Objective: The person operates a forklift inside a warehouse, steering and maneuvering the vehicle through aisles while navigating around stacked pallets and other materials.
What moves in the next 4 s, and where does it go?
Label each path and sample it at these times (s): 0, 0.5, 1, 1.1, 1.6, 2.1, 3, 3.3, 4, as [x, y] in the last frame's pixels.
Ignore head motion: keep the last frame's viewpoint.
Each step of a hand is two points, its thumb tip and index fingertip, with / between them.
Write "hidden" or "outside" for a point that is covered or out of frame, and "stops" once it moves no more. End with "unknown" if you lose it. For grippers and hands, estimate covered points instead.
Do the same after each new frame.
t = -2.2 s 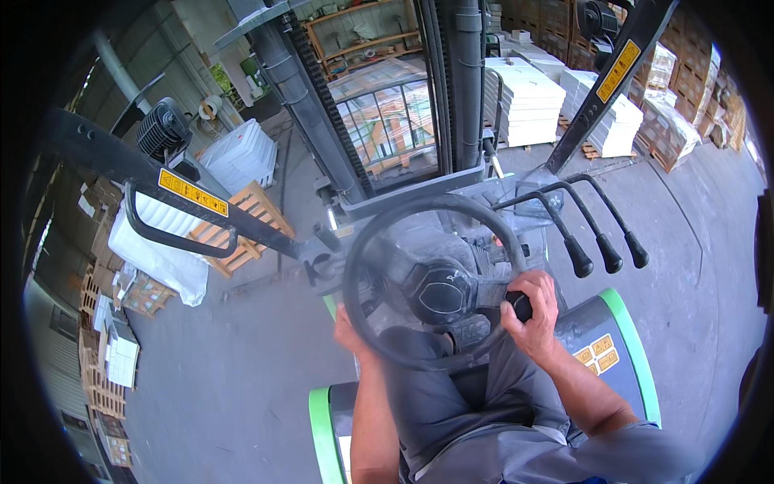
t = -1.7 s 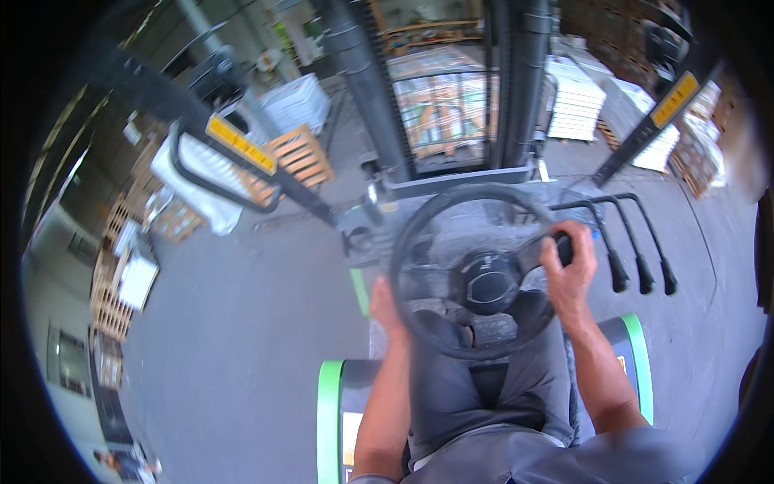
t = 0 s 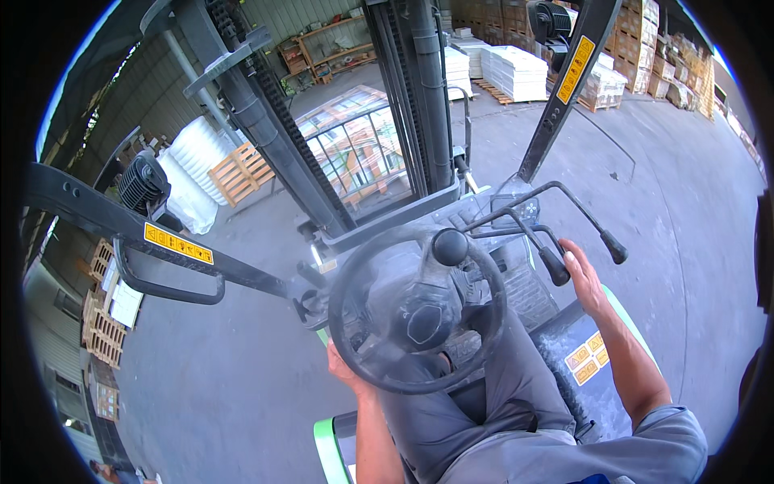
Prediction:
black hydraulic control lever: [536, 241] [578, 245] [578, 245] [578, 245] [579, 244] [562, 224] [559, 235] [556, 235] [557, 242]
black hydraulic control lever: [558, 244] [592, 232] stops
left hand: [356, 337]/[351, 341] [385, 341]/[372, 342] [383, 353]/[393, 350] [380, 356]/[393, 354] [404, 358]/[399, 356] [384, 365]/[395, 365] [373, 363]/[375, 364] [373, 366]/[379, 368] [372, 365]/[382, 367]
right hand: [566, 250]/[560, 237] [587, 250]/[584, 232] [575, 274]/[574, 248] [573, 273]/[571, 249] [590, 255]/[589, 242] [580, 230]/[575, 220] [568, 235]/[564, 226] [568, 234]/[564, 226] [570, 249]/[569, 238]

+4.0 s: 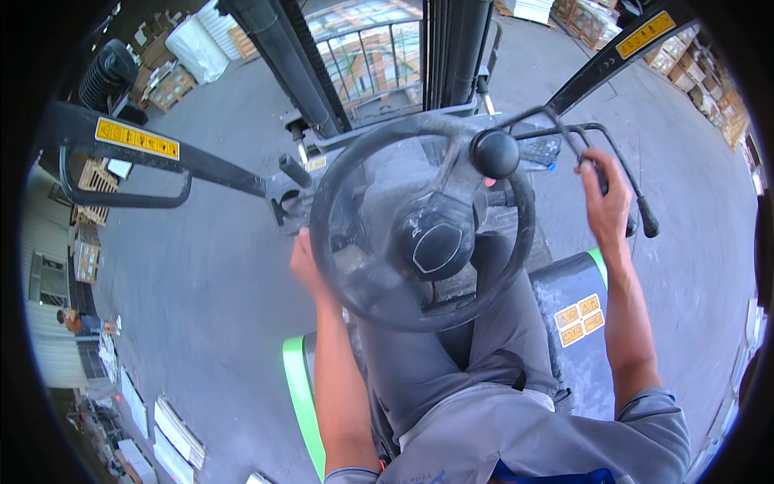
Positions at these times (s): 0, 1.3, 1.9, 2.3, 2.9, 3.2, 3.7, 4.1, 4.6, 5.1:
black steering wheel with knob: [428, 230] [428, 230] [428, 230] [425, 232] [420, 239] [418, 243] [416, 244] [417, 247] [417, 255] [439, 260]
black hydraulic control lever: [571, 143] [570, 176] [570, 176] [570, 176] [570, 176] [570, 176] [570, 176] [570, 176] [570, 176] [589, 200]
black hydraulic control lever: [608, 181] [594, 109] [600, 162] [597, 177] stops
left hand: [304, 230]/[321, 239] [306, 231]/[322, 237] [321, 238]/[336, 245] [313, 248]/[332, 253] [334, 264]/[327, 261] [337, 264]/[324, 272] [340, 269]/[326, 276] [333, 272]/[332, 280] [321, 274]/[341, 282] [332, 275]/[345, 284]
right hand: [586, 169]/[587, 156] [615, 132]/[620, 130] [618, 192]/[626, 180] [485, 201]/[494, 144] [452, 160]/[459, 146] [449, 162]/[457, 148] [457, 158]/[468, 141] [480, 167]/[493, 154] [524, 287]/[536, 271] [596, 248]/[600, 225]

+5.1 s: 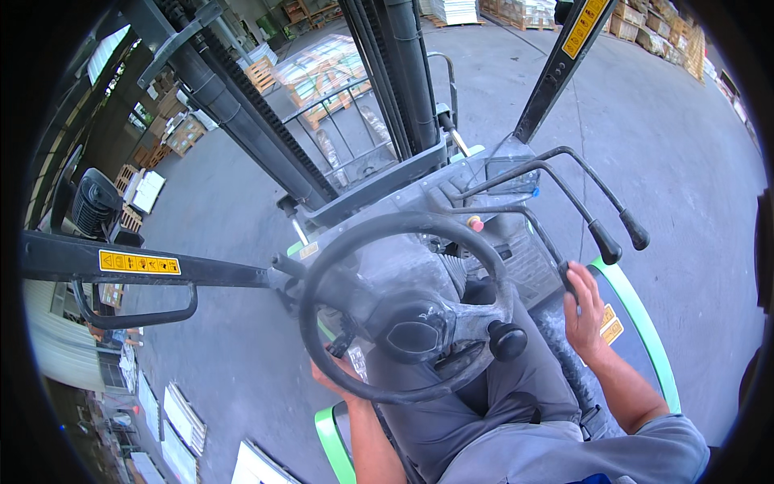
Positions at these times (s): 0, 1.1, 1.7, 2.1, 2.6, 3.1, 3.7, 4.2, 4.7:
black steering wheel with knob: [409, 317] [409, 317] [398, 321] [397, 334] [446, 314] [484, 274] [536, 263] [675, 295] [711, 348]
black hydraulic control lever: [551, 248] [585, 211] stops
black hydraulic control lever: [580, 209] [563, 120] [615, 193] stops
left hand: [316, 344]/[331, 348] [331, 355]/[347, 358] [331, 357]/[336, 357] [324, 368]/[335, 371] [361, 363]/[364, 359] [387, 356]/[401, 353] [462, 377]/[472, 373] [654, 396]/[650, 391] [696, 435]/[692, 431]
right hand: [569, 292]/[569, 270] [597, 137]/[597, 131] [516, 356]/[515, 334] [406, 443]/[404, 434] [526, 271]/[536, 267] [451, 415]/[457, 413] [515, 397]/[519, 391] [693, 398]/[697, 396] [724, 400]/[727, 400]

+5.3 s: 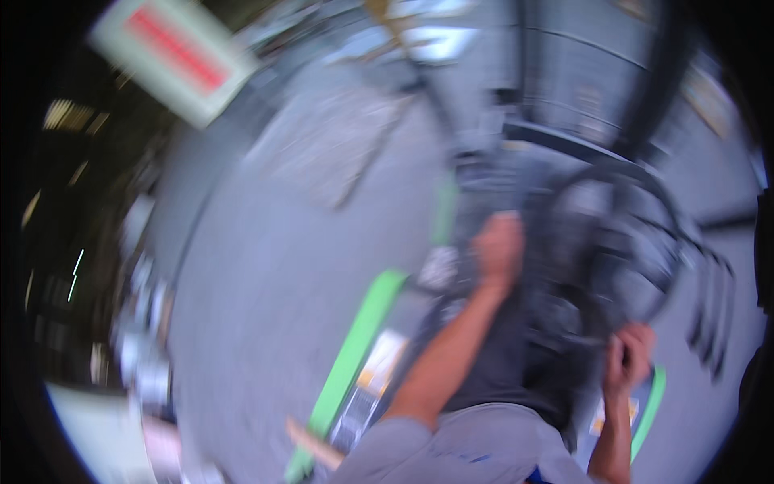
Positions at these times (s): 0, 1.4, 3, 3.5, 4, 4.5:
black steering wheel with knob: [605, 272] outside [674, 378] [647, 369] [686, 372] [665, 360]
left hand: [507, 227]/[504, 228] [566, 435]/[564, 433] [550, 351]/[545, 359] [557, 323]/[555, 327] [556, 307]/[555, 306] [547, 306]/[541, 299]
right hand: [615, 338]/[620, 338] outside [685, 393]/[693, 391] [626, 446]/[636, 443] [708, 320]/[708, 319] [645, 335]/[648, 331]

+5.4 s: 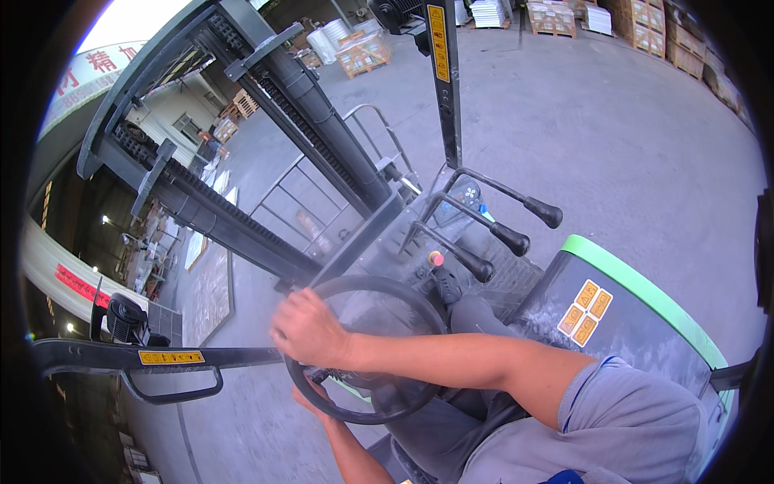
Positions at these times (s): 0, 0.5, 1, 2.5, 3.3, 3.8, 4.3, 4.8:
black steering wheel with knob: [369, 353] [349, 374] [345, 383] [334, 390] [333, 379] [332, 385] [356, 385] [356, 393]
left hand: [295, 367]/[309, 369] [290, 380]/[300, 385] [289, 383]/[300, 387] [276, 391]/[286, 391] [265, 389]/[270, 385] [266, 391]/[280, 393] [281, 403]/[289, 401] [279, 406]/[295, 408]
right hand: [274, 334]/[282, 330] [277, 346]/[282, 344] [277, 366]/[283, 365] [313, 386]/[316, 388] [255, 409]/[256, 406] [325, 384]/[328, 387] [288, 449]/[292, 445] [364, 442]/[367, 443]

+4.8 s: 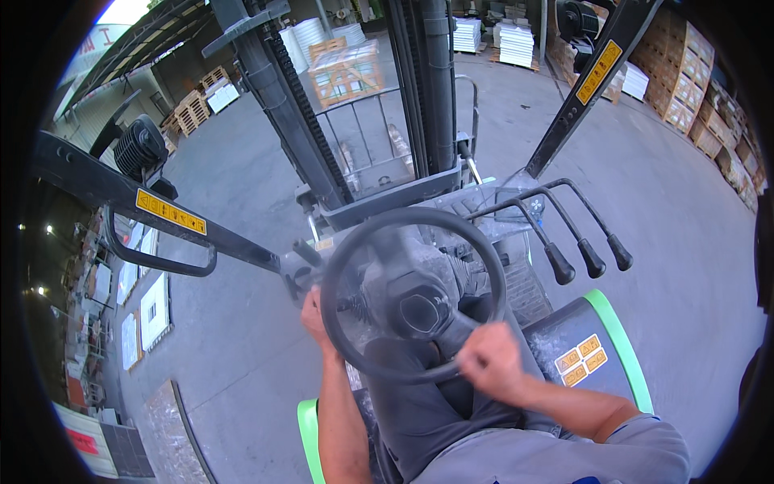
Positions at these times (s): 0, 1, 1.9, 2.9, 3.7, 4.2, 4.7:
black steering wheel with knob: [415, 300] [402, 303] [383, 304] [376, 304] [372, 293] [377, 281] [371, 279]
black hydraulic control lever: [570, 225] [570, 225] [554, 161] [564, 236] stops
left hand: [313, 286]/[329, 297] [301, 287]/[315, 298] [284, 281]/[298, 299] [282, 278]/[293, 295] [274, 262]/[283, 277] [276, 248]/[289, 263] [273, 245]/[284, 261]
right hand: [456, 348]/[466, 348] [426, 234]/[433, 232] [561, 162]/[560, 162] [375, 245]/[373, 212] [262, 345]/[270, 343] [315, 355]/[321, 351] [370, 316]/[372, 316]

